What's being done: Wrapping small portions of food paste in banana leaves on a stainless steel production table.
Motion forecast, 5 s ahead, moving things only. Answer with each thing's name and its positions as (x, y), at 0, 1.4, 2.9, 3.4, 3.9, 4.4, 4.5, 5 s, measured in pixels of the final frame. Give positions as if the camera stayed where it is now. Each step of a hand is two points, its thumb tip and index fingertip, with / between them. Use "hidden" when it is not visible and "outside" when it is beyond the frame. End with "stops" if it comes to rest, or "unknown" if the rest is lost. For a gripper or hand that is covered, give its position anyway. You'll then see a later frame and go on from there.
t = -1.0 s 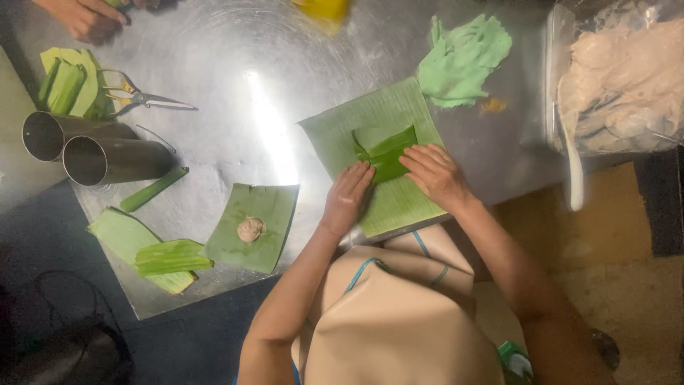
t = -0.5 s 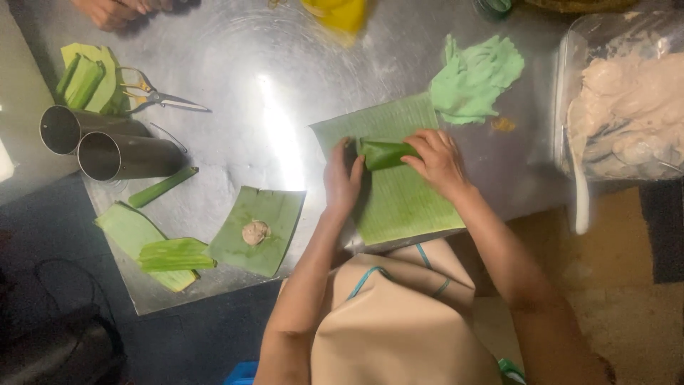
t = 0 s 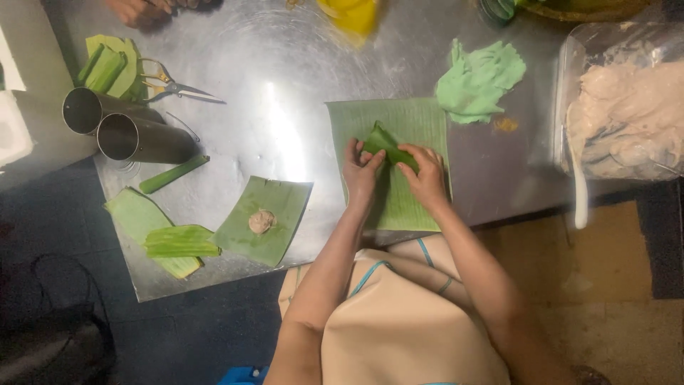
small dark green banana leaf wrap: (389, 149) (389, 218) (386, 186) (406, 199) (395, 180) (370, 166) (371, 163) (357, 173)
left hand: (383, 152)/(352, 141) (384, 187)/(382, 174) (381, 177)/(378, 176) (384, 187)/(385, 179) (386, 199)/(377, 181) (364, 187)/(356, 182) (365, 180)/(362, 167) (354, 150)/(353, 143)
right hand: (399, 162)/(399, 144) (385, 197)/(385, 182) (394, 189)/(393, 172) (432, 175)/(426, 177) (459, 171)/(449, 161) (376, 200)/(376, 188) (375, 197)/(375, 187) (390, 188)/(393, 167)

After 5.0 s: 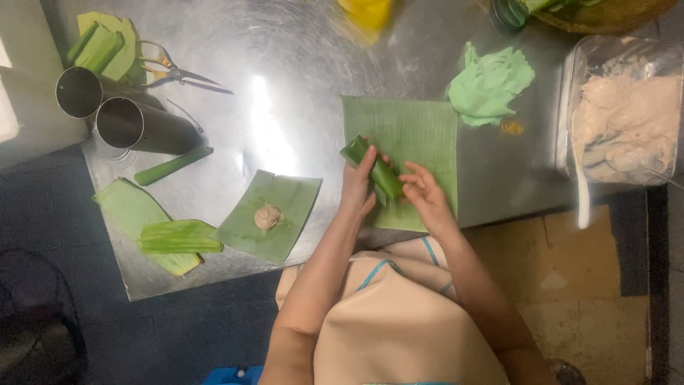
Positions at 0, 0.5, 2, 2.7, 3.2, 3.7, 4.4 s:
small dark green banana leaf wrap: (373, 169) (401, 174) (421, 155) (422, 157) (421, 156) (422, 165) (424, 170)
left hand: (373, 146)/(369, 139) (406, 156)/(391, 152) (398, 152)/(393, 153) (394, 152)/(391, 149) (394, 150)/(391, 146) (387, 191)/(400, 180) (387, 204)/(399, 181)
right hand: (406, 185)/(408, 165) (421, 190)/(427, 167) (416, 187)/(405, 169) (406, 191)/(390, 166) (403, 191)/(391, 164) (405, 191)/(404, 178) (404, 207)/(405, 196)

